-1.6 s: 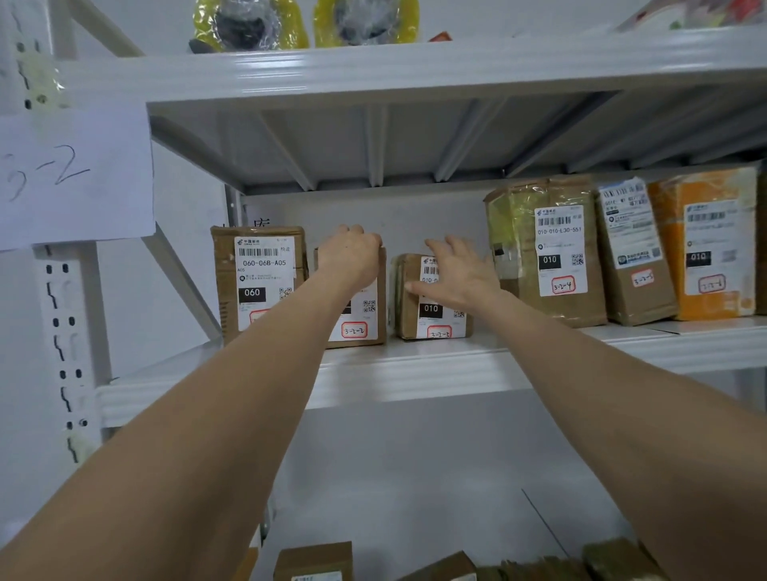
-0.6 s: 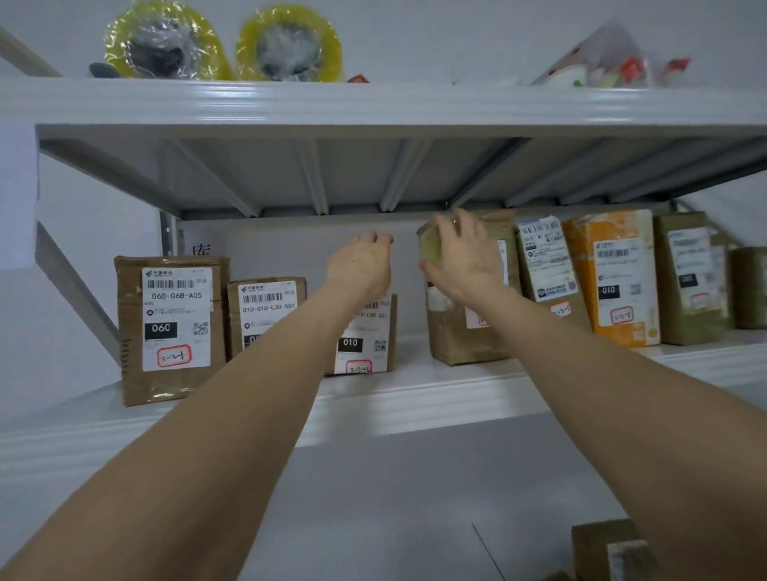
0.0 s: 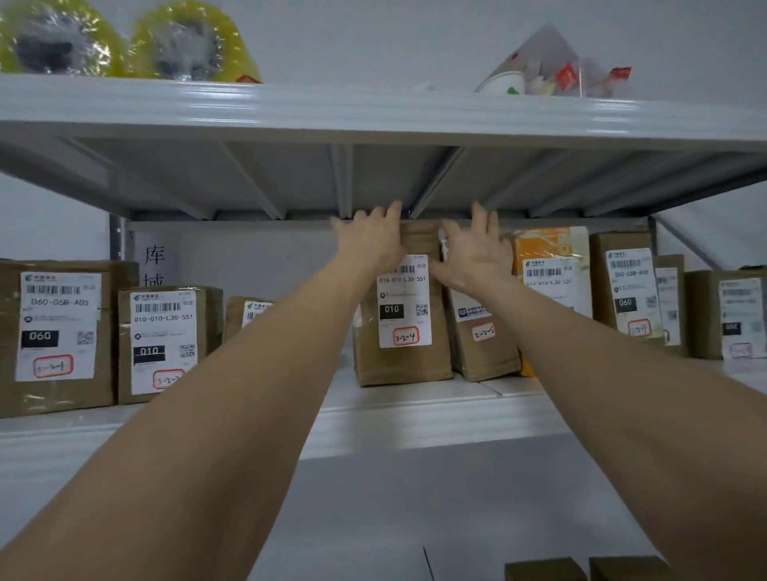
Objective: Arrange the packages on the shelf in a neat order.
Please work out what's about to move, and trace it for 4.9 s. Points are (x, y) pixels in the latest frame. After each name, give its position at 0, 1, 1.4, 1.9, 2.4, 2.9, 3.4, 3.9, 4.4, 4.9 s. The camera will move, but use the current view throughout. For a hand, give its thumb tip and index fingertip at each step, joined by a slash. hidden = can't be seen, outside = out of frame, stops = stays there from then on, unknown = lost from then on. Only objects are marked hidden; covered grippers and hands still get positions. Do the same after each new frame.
large brown box with yellow tape: (401, 305) (369, 308) (366, 308) (349, 304) stops
narrow brown box with blue-white label: (479, 307) (438, 310) (439, 309) (434, 309) (433, 295) stops
orange and white box: (554, 281) (554, 281) (554, 281) (554, 281) (561, 302) (552, 306) (540, 304) (510, 305) (505, 307) (504, 300)
tall taped brown box labeled 3-2-7: (628, 291) (628, 291) (628, 291) (628, 291) (619, 301) (615, 302) (606, 304) (574, 304) (568, 304) (585, 296)
left hand: (399, 246)/(393, 202) (363, 249)/(371, 221) (364, 253)/(369, 219) (410, 247)/(420, 203) (562, 280)/(568, 220) (587, 260)/(576, 202) (583, 260)/(555, 220) (550, 265)/(529, 223) (540, 263)/(520, 225) (658, 274)/(656, 245)
right hand: (427, 260)/(445, 218) (406, 281)/(431, 229) (397, 282)/(436, 224) (437, 273)/(466, 224) (608, 297)/(650, 239) (615, 271)/(659, 227) (584, 299)/(624, 241) (554, 305)/(600, 251) (546, 305)/(588, 257) (659, 297)/(673, 253)

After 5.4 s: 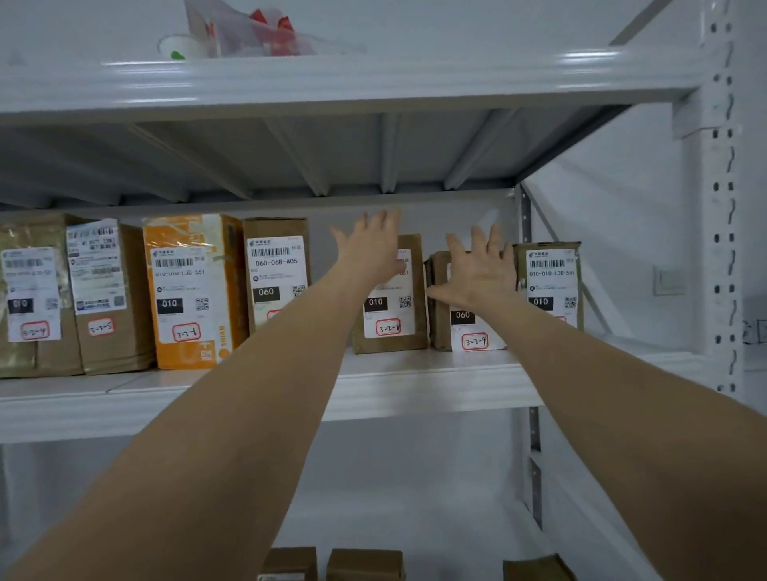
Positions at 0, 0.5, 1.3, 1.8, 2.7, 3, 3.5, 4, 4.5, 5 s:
brown box labeled 3-2-8: (389, 295) (360, 298) (353, 289) stops
small brown box labeled 3-2-9: (467, 303) (431, 306) (428, 304) (428, 304) (427, 294) (427, 294) (433, 309) (428, 308) (432, 306) (434, 299)
small brown box labeled 3-2-10: (550, 285) (550, 285) (541, 295) (514, 298) (524, 290) (504, 296) (502, 294) (487, 295) (494, 295) (496, 294)
left hand: (402, 263)/(391, 205) (370, 267)/(363, 233) (432, 288)/(435, 241) (428, 287)/(432, 245) (523, 253)/(510, 230) (483, 262)/(500, 235) (456, 252)/(460, 224) (452, 269)/(451, 248) (431, 281)/(431, 246) (337, 335)/(332, 300)
right hand: (427, 283)/(452, 227) (396, 272)/(411, 245) (498, 274)/(526, 236) (489, 255)/(506, 242) (539, 239)/(554, 228) (508, 305)/(522, 279) (531, 299)/(530, 274) (525, 309)/(517, 289) (495, 299)/(522, 263) (380, 333)/(397, 282)

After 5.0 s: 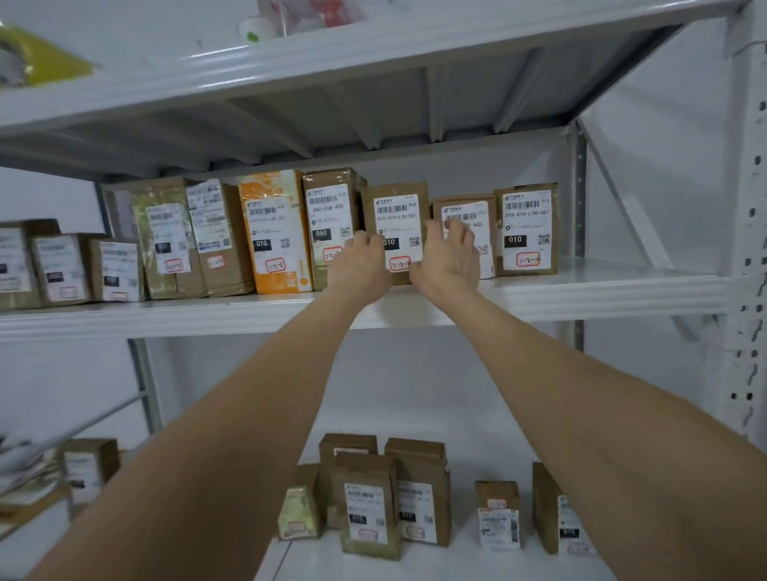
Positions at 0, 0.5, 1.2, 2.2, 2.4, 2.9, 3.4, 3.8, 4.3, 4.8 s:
upright brown box labeled 3-3-1: (90, 470) (90, 470) (90, 470) (57, 473) (63, 478) (59, 480) (43, 473) stops
long plain brown box labeled 3-3-2: hidden (93, 493) (93, 493) (97, 482) (106, 483) (121, 493) (98, 491) (103, 495) (106, 495) (128, 498)
left hand: (382, 264)/(377, 236) (234, 398)/(249, 361) (151, 515)/(167, 474) (109, 454)/(131, 426) (99, 456)/(122, 428) (86, 468)/(106, 451) (100, 473)/(121, 463) (101, 492)/(119, 479) (140, 491)/(168, 466) (154, 510)/(182, 469)
right hand: (416, 262)/(431, 220) (279, 399)/(295, 351) (188, 498)/(208, 444) (123, 488)/(152, 444) (120, 490)/(148, 447) (127, 495)/(142, 473) (123, 496)/(147, 460) (141, 495)/(156, 462) (192, 505)/(213, 462) (186, 509)/(202, 473)

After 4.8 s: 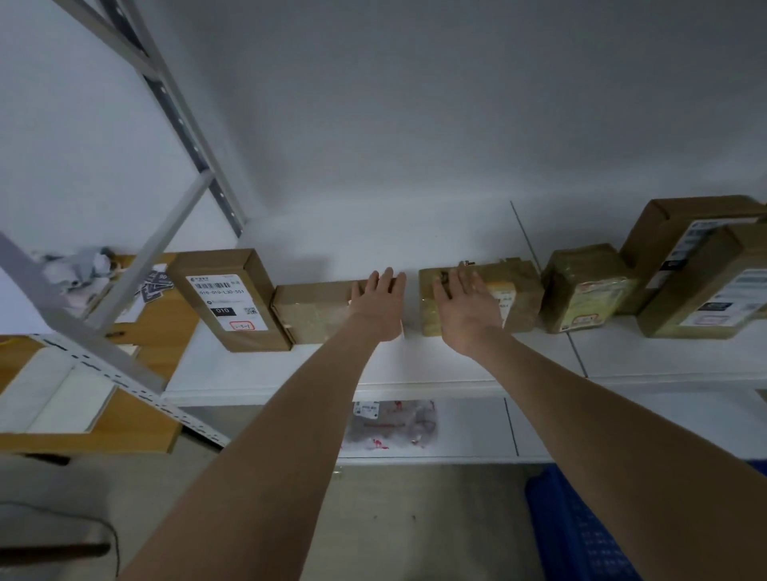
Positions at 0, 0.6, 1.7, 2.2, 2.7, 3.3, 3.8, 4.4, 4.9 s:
long plain brown box labeled 3-3-2: (337, 310) (316, 313) (298, 314) stops
taped brown box with orange-edged label: (479, 300) (442, 305) (421, 308) (411, 306) stops
tiny brown box with white label: hidden (489, 275) (486, 280) (501, 277) (500, 278) (508, 309) (518, 308) (513, 303) (507, 312)
small box wrapped in yellow tape: (587, 289) (587, 289) (587, 289) (602, 280) (614, 283) (614, 283) (616, 288) (620, 289) (608, 288)
left hand: (390, 320)/(398, 268) (373, 320)/(378, 268) (432, 294)/(425, 265) (493, 294)/(485, 266) (485, 264)/(475, 245) (484, 270)/(478, 256) (494, 286)/(503, 269) (529, 322)/(530, 290) (521, 321)/(526, 296)
right hand: (444, 315)/(438, 270) (407, 335)/(403, 279) (488, 304)/(492, 265) (556, 305)/(548, 272) (520, 285)/(511, 239) (529, 299)/(508, 279) (558, 278)/(547, 229) (621, 291)/(600, 261) (593, 302)/(572, 263)

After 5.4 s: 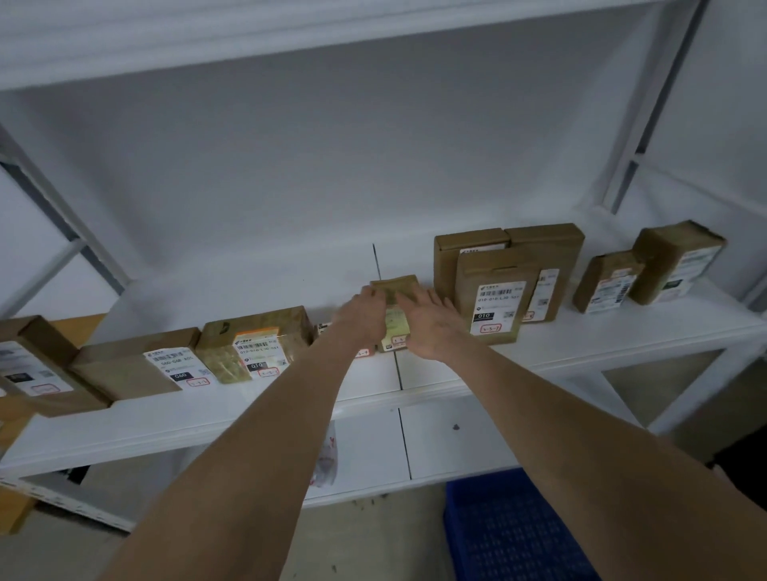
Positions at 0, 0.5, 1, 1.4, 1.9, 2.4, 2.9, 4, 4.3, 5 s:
flat brown box labeled 3-3-6: (461, 258) (461, 258) (461, 258) (461, 258) (477, 279) (474, 277) (470, 279) (451, 281) stops
flat brown box labeled 3-3-7: (496, 297) (493, 301) (495, 299) (562, 301) (580, 299) (582, 302) (582, 302) (588, 299) (587, 294) (579, 299)
flat brown box labeled 3-3-8: (548, 270) (548, 270) (548, 270) (548, 270) (548, 270) (548, 273) (538, 274) (535, 271) (557, 254) (587, 233)
left hand: (374, 326)/(379, 299) (418, 277)/(421, 241) (480, 282)/(478, 255) (548, 273)/(551, 250) (512, 267)/(508, 236) (447, 261)/(444, 231) (471, 247)/(482, 225) (528, 248)/(524, 223) (545, 236)/(550, 220) (569, 275)/(555, 250)
right hand: (408, 339)/(397, 289) (456, 274)/(450, 229) (514, 287)/(505, 246) (585, 273)/(570, 244) (579, 270)/(571, 238) (532, 250)/(528, 213) (550, 247)/(533, 210) (569, 260)/(576, 227) (578, 243)/(586, 234) (564, 252)/(561, 250)

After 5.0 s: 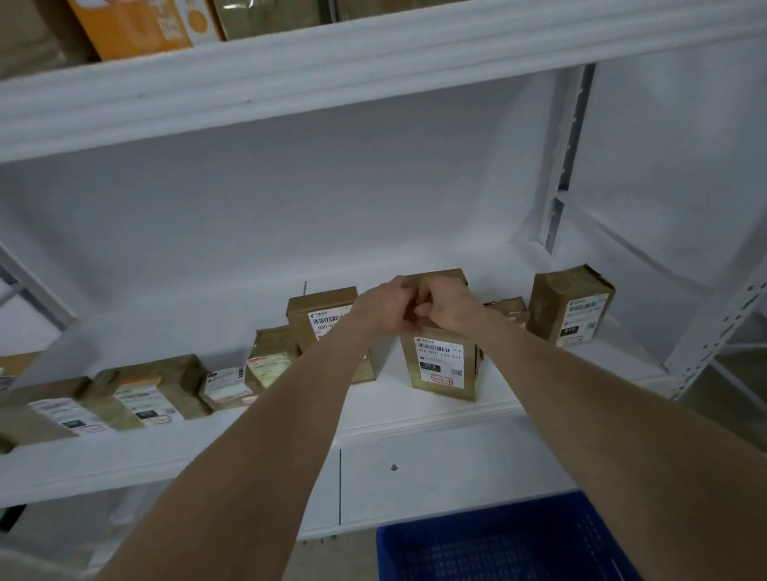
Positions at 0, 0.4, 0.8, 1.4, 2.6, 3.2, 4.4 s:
flat brown box labeled 3-3-7: (440, 353) (409, 344) (400, 342) (400, 326) (397, 332) (389, 331) (389, 331)
flat brown box labeled 3-3-8: (441, 287) (438, 314) (437, 316) (467, 319) (466, 316) stops
small brown box with red-marked label: (511, 314) (511, 314) (511, 314) (511, 314) (511, 314) (544, 328) (563, 315)
left hand: (420, 331)/(417, 303) (403, 318)/(400, 286) (391, 321)/(394, 291) (379, 296)/(388, 278) (406, 326)/(411, 280) (476, 333)/(493, 296) (530, 342)/(524, 303)
right hand: (418, 307)/(419, 304) (450, 289)/(434, 249) (438, 285)/(423, 269) (480, 288)/(459, 262) (463, 325)/(461, 273) (516, 350)/(520, 299) (565, 334)/(559, 282)

